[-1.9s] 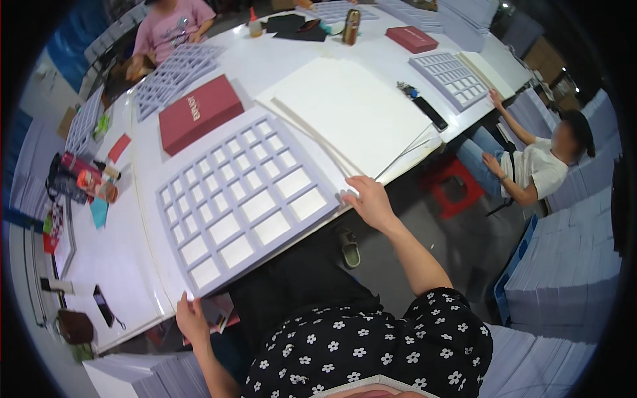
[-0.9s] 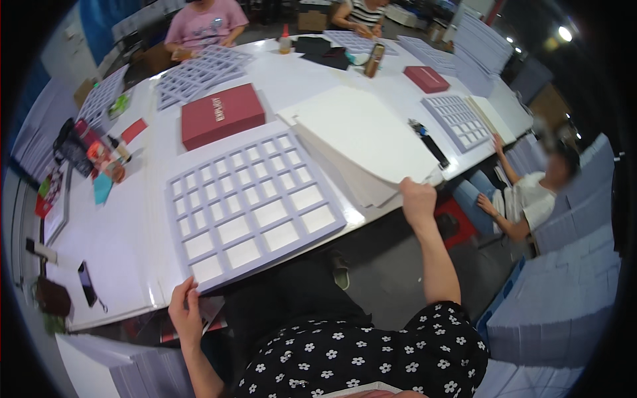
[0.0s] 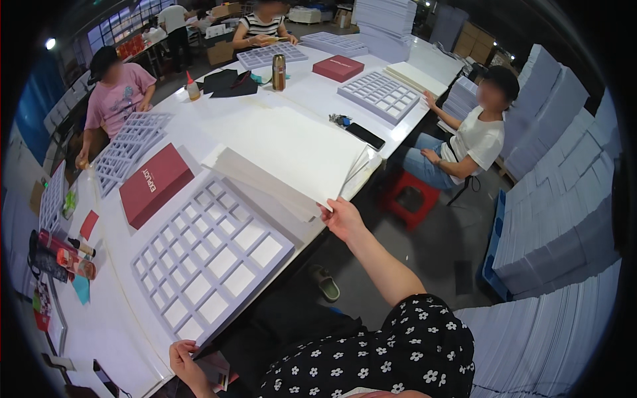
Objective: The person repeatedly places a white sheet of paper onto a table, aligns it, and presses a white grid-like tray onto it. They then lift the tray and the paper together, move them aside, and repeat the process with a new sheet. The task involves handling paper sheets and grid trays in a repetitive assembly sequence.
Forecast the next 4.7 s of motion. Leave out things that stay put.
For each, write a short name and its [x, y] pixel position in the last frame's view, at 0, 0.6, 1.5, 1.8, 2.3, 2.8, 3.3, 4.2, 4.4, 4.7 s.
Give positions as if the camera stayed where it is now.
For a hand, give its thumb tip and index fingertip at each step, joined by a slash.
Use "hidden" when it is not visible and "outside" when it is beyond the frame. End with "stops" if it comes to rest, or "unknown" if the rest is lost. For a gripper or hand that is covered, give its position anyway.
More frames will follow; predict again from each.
white paper sheet: [279, 164] [183, 266] [189, 254] [194, 257] [193, 255] [195, 257] [188, 259] [193, 265] stops
left hand: [179, 342]/[190, 344] [136, 356]/[142, 341] [157, 330]/[147, 318] [158, 324]/[149, 313] [158, 324]/[148, 313] [160, 325]/[150, 313] [162, 323]/[152, 312] [170, 324]/[161, 315] [172, 323]/[157, 314] [172, 324]/[156, 313]
right hand: [328, 199]/[327, 196] [278, 255]/[268, 250] [285, 238]/[275, 223] [288, 239]/[278, 224] [288, 240]/[279, 227] [287, 241]/[277, 227] [289, 272]/[272, 250] [291, 278]/[267, 268] stops

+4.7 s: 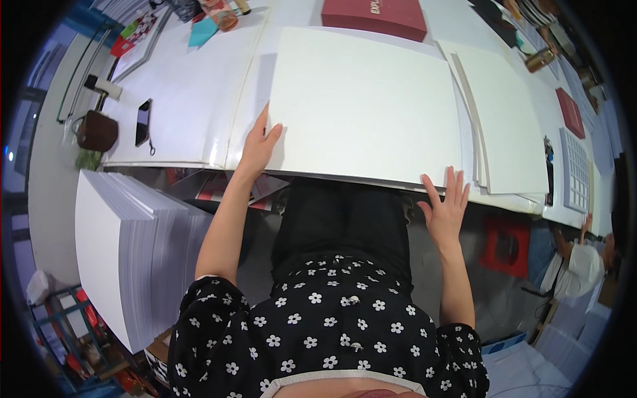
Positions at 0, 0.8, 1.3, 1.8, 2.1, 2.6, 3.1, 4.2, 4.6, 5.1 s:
left hand: [282, 125]/[274, 102] [281, 125]/[276, 105] [273, 128]/[269, 109] [270, 125]/[264, 107] [267, 126]/[261, 107] [271, 130]/[264, 109] stops
right hand: [423, 203]/[426, 176] [365, 201]/[368, 167] [358, 206]/[365, 168] [442, 182]/[459, 170] [435, 131]/[448, 114] [430, 93]/[439, 85] [434, 87]/[442, 77] [448, 113]/[450, 112] stops

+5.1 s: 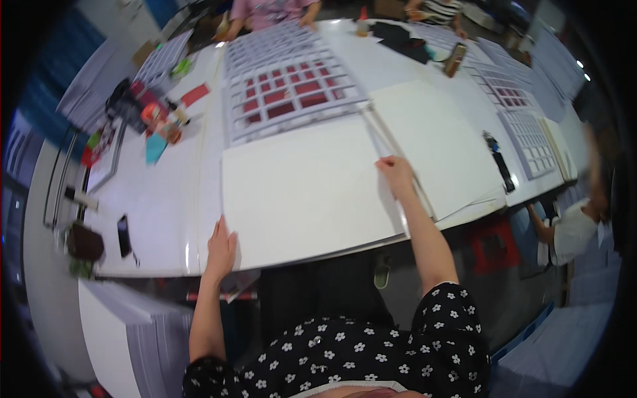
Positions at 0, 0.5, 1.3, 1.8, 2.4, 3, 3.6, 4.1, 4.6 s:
white grid tray: [291, 93] [291, 93] [291, 93] [291, 93] [291, 93] [291, 93] [291, 93] [290, 92] [293, 107]
left hand: [233, 234]/[223, 216] [231, 251]/[231, 238] [242, 235]/[231, 216] [242, 164]/[236, 152] [245, 164]/[232, 152] [335, 161]/[332, 140] [299, 127]/[291, 95] [297, 128]/[301, 92] [285, 156]/[288, 110]
right hand: [378, 163]/[382, 162] [406, 201]/[408, 195] [410, 218]/[411, 211] [411, 223]/[412, 214] [403, 202]/[406, 199] [404, 220]/[404, 213] [411, 226]/[409, 219] [412, 228]/[409, 220] [409, 223]/[406, 216]

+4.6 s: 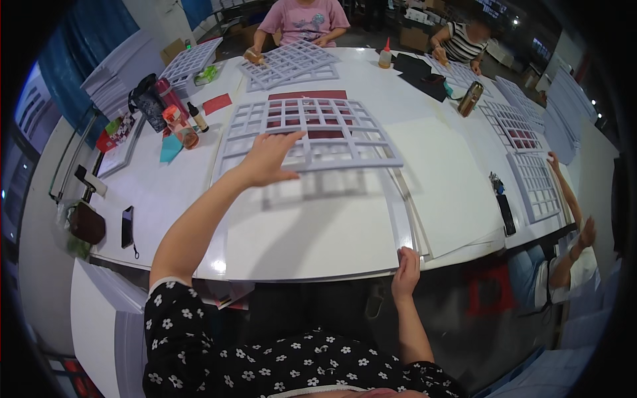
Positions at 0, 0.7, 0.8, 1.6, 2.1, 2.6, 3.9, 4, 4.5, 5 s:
white grid tray: [309, 131] [316, 209] [312, 207] [315, 209] [316, 210] [314, 209] [314, 209] [314, 209] [314, 209] hidden
white paper sheet: [445, 181] [445, 181] [445, 181] [445, 181] [445, 181] [445, 181] [447, 191] [448, 191] [438, 184] [305, 200]
left hand: [294, 179]/[302, 135] [297, 277]/[304, 236] [284, 275]/[276, 233] [242, 277]/[229, 264] [231, 278]/[222, 271] [205, 272]/[197, 258] [198, 262]/[195, 248] [200, 263]/[197, 249] [221, 256]/[231, 247] [214, 257]/[214, 235]
right hand: [405, 257]/[404, 250] [415, 253]/[411, 247] [415, 259]/[412, 250] [405, 266]/[410, 253] [397, 267]/[402, 257] [424, 252]/[447, 239] [455, 265]/[448, 269] [450, 262]/[443, 265] [450, 262]/[450, 255] [403, 256]/[405, 245]

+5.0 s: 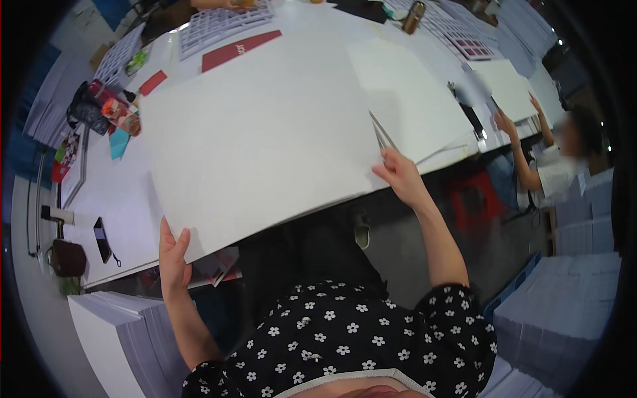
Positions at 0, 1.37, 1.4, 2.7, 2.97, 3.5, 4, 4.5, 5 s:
white paper sheet: [259, 139] [257, 142] [256, 143] [259, 153] [260, 148] [263, 147] [263, 152] [269, 153] [271, 153]
left hand: [183, 227]/[178, 206] [191, 213]/[182, 196] [191, 213]/[181, 195] [199, 216]/[187, 198] [202, 218]/[186, 199] [209, 218]/[190, 195] [208, 217]/[191, 196] [203, 218]/[191, 198] [199, 221]/[187, 198]
right hand: [376, 169]/[374, 158] [365, 171]/[362, 153] [365, 172]/[363, 153] [339, 215]/[327, 192] [341, 213]/[328, 191] [339, 211]/[330, 189] [297, 234]/[296, 202] [303, 237]/[295, 204] [341, 186]/[352, 167]

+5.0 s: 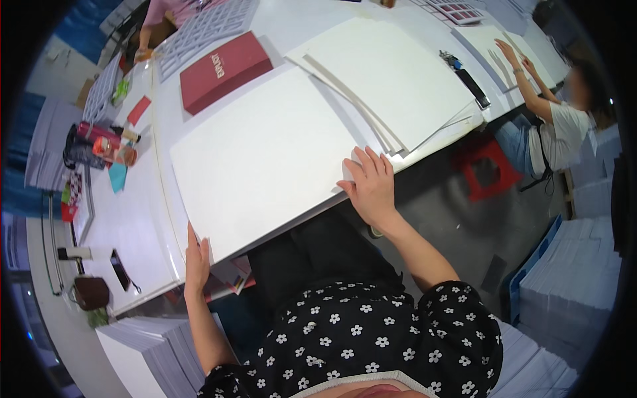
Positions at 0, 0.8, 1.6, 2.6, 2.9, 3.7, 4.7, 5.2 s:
right hand: [340, 183]/[348, 162] [320, 111]/[329, 101] [311, 93]/[319, 88] [308, 86]/[307, 73] [279, 97]/[285, 79] [193, 165]/[185, 157] [346, 206]/[341, 176] [285, 102]/[271, 70]

